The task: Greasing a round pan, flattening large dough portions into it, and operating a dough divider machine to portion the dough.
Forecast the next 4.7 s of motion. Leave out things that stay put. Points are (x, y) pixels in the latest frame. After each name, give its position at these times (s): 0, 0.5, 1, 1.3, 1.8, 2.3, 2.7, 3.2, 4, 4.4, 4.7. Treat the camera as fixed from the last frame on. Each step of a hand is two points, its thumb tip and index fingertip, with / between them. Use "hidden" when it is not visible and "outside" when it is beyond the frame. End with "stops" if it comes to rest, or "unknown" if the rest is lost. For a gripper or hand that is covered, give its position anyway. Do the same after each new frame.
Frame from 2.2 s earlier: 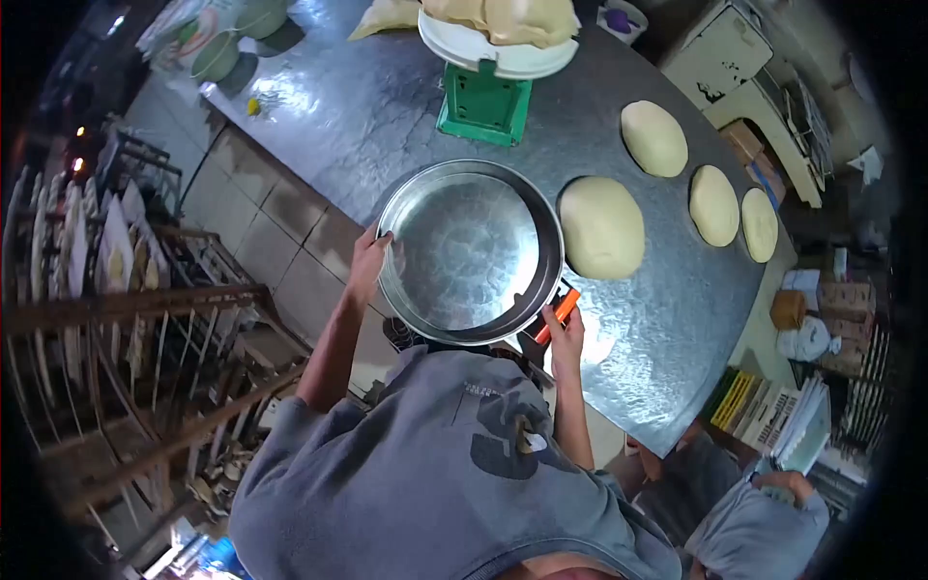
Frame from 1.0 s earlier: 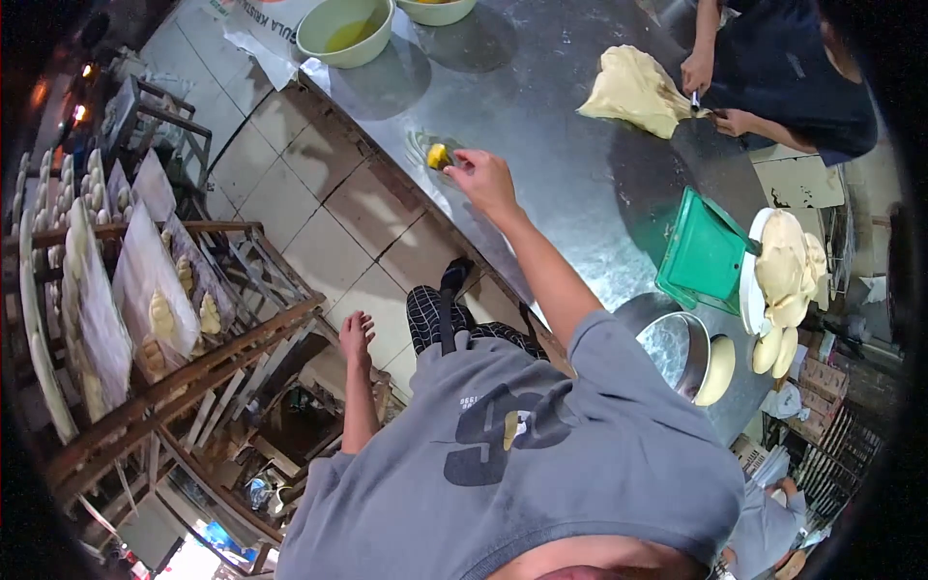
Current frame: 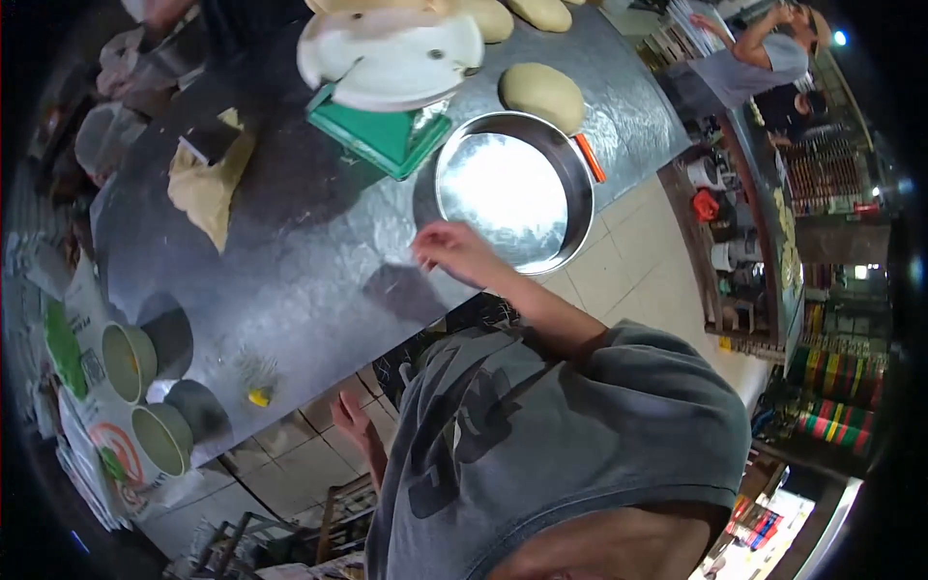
left hand: (344, 396)/(351, 396) (450, 239)/(422, 207) (430, 219)/(423, 209) (434, 207)/(418, 196) (435, 209)/(422, 187) (440, 209)/(429, 188) (448, 200)/(436, 188) (439, 206)/(424, 190) (440, 199)/(424, 188) (435, 195)/(423, 188) (411, 298)/(402, 277)
right hand: (418, 249)/(412, 246) (499, 131)/(494, 129) (435, 195)/(425, 190) (474, 257)/(458, 255) (571, 183)/(564, 192) (523, 173)/(512, 174) (458, 176)/(442, 191) (510, 171)/(496, 137) (551, 260)/(540, 243) (493, 230)/(506, 231) (373, 247)/(378, 246)

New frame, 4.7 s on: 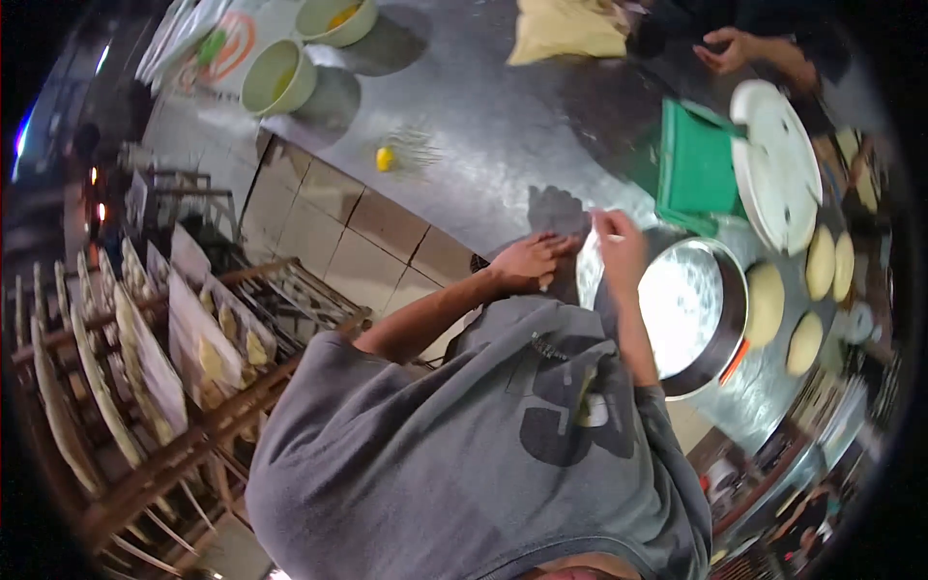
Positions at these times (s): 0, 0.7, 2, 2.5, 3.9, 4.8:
large dough portion: (764, 303) (764, 303) (764, 303) (764, 303) (764, 303) (746, 294)
left hand: (552, 271)/(568, 254) (550, 274)/(563, 256) (648, 260)/(649, 238) (643, 257)/(644, 239) (631, 236)/(615, 226) (625, 244)/(610, 229)
right hand: (595, 217)/(596, 220) (396, 165)/(386, 144) (656, 314)/(685, 314) (632, 326)/(653, 297) (647, 310)/(647, 325) (766, 268)/(771, 259)

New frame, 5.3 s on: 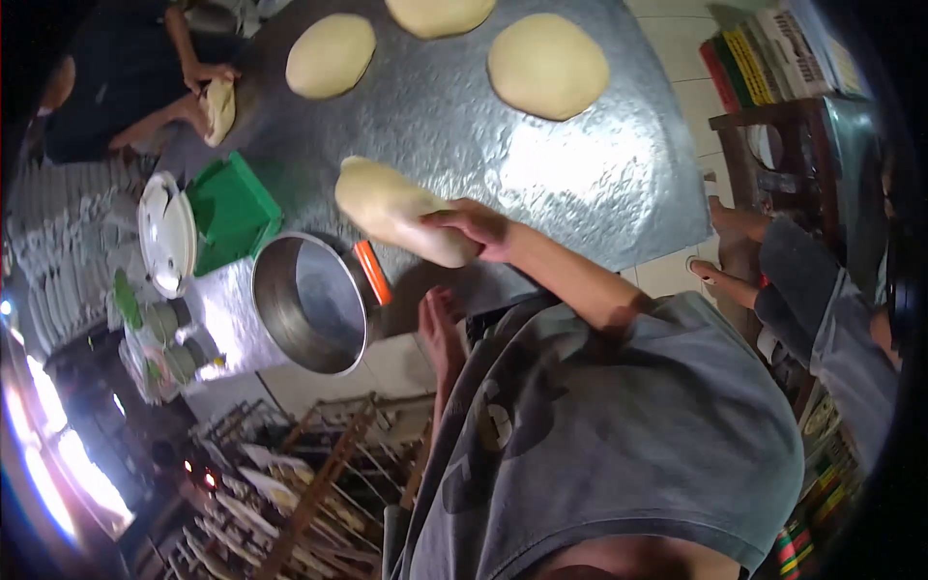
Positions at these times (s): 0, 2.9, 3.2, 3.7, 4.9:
large dough portion: (403, 212) (499, 215) (502, 206) (507, 210) (507, 198)
left hand: (428, 296)/(442, 289) (551, 138)/(555, 145) (611, 228)/(612, 204) (565, 274)/(571, 232) (472, 180)/(435, 173)
right hand: (424, 225)/(414, 225) (493, 156)/(481, 129) (527, 210)/(519, 174) (523, 198)/(487, 195) (568, 156)/(571, 143)

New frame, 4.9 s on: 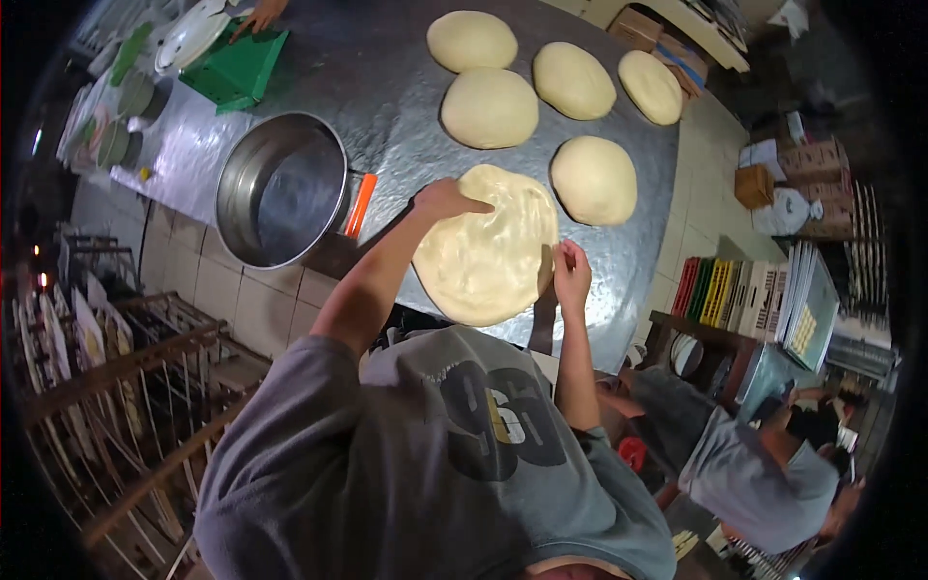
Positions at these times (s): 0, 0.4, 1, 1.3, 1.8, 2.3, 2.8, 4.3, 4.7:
round metal pan with orange handle: (283, 190) (283, 190) (283, 190) (283, 190) (299, 219) (328, 371) (359, 473) (286, 471) (286, 471)
large dough portion: (486, 244) (511, 294) (224, 188) (256, 199) (302, 217) (327, 361) (364, 465) hidden hidden
steel dough divider lever: hidden hidden hidden hidden hidden hidden hidden (105, 437) outside
left hand: (479, 209)/(454, 184) (466, 336)/(474, 314) (183, 256)/(182, 221) (218, 202)/(214, 177) (248, 227)/(245, 217) (292, 399)/(300, 381) (363, 491)/(371, 485) (351, 571)/(351, 565) (312, 572)/(314, 563)
right hand: (558, 246)/(564, 241) (561, 257)/(556, 235) (290, 154)/(304, 138) (314, 146)/(326, 129) (403, 178)/(403, 206) (398, 286)/(412, 306) (361, 410)/(381, 421) unknown

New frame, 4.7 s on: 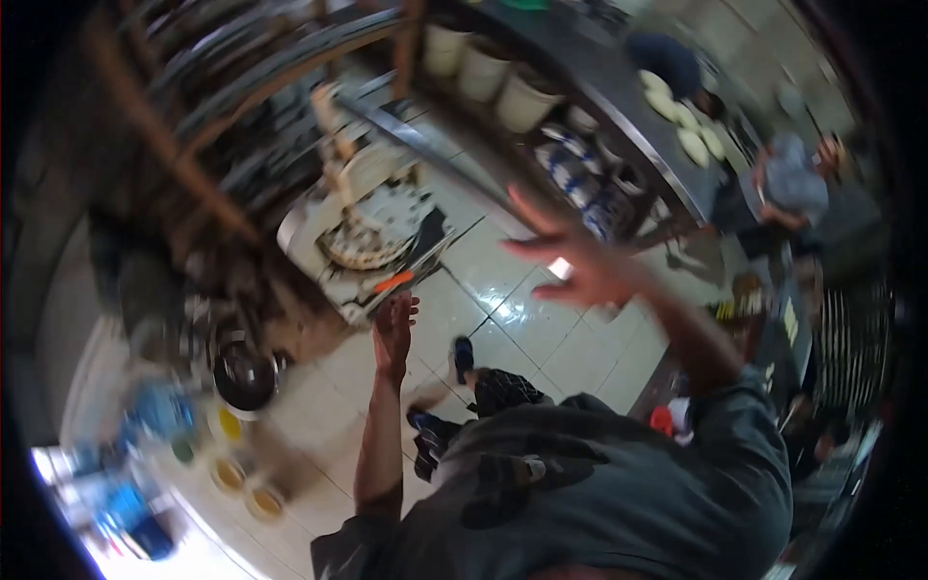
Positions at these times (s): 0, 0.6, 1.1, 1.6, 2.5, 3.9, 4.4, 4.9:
round metal pan with orange handle: (371, 241) (371, 241) (371, 241) (371, 241) (371, 241) (382, 248) (472, 308) (646, 496)
large dough portion: hidden hidden hidden hidden hidden hidden (457, 312) (625, 489)
steel dough divider lever: (428, 157) (402, 213) (457, 221) (457, 218) (390, 221) (202, 101) hidden hidden
left hand: (407, 299)/(411, 297) (465, 292)/(464, 310) (413, 211)/(406, 200) (418, 251)/(443, 250) (415, 287)/(421, 297) outside (516, 183)/(522, 175) (581, 396)/(569, 403)
right hand: (538, 284)/(513, 250) (478, 350)/(482, 335) (489, 333)/(494, 314) (479, 332)/(483, 317) (435, 321)/(438, 313) (383, 297)/(390, 302) (487, 342)/(485, 347) (601, 512)/(598, 515)

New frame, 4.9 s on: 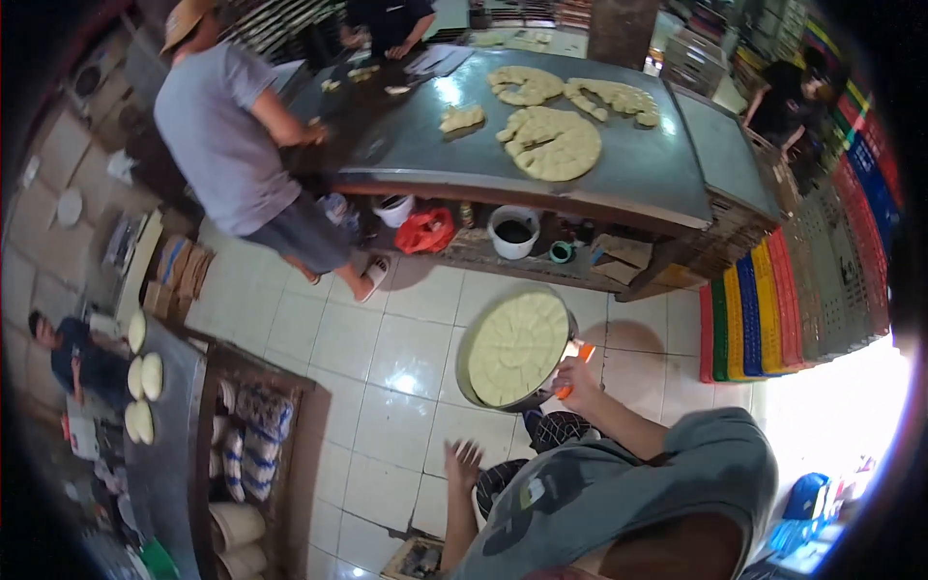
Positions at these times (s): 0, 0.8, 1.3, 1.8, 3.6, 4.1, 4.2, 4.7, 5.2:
round metal pan with orange handle: (516, 348) (400, 134) (374, 103) (381, 122) (393, 150) (178, 341) (180, 393) (192, 509) (186, 524)
large dough portion: (516, 348) (426, 157) hidden hidden (367, 118) stops
left hand: (441, 452)/(455, 447) (367, 193)/(385, 189) (310, 318)/(321, 322) (372, 335)/(381, 335) (299, 369)/(308, 372) (154, 406)/(164, 390) (154, 450)/(161, 433) (197, 545)/(197, 545) (185, 558)/(188, 564)
right hand: (557, 367)/(563, 371) (416, 49)/(417, 62) (364, 133)/(369, 126) (386, 162)/(386, 151) (434, 47)/(428, 37) (197, 288)/(205, 283) (185, 350)/(194, 343) (164, 462)/(165, 462) (168, 446)/(168, 439)

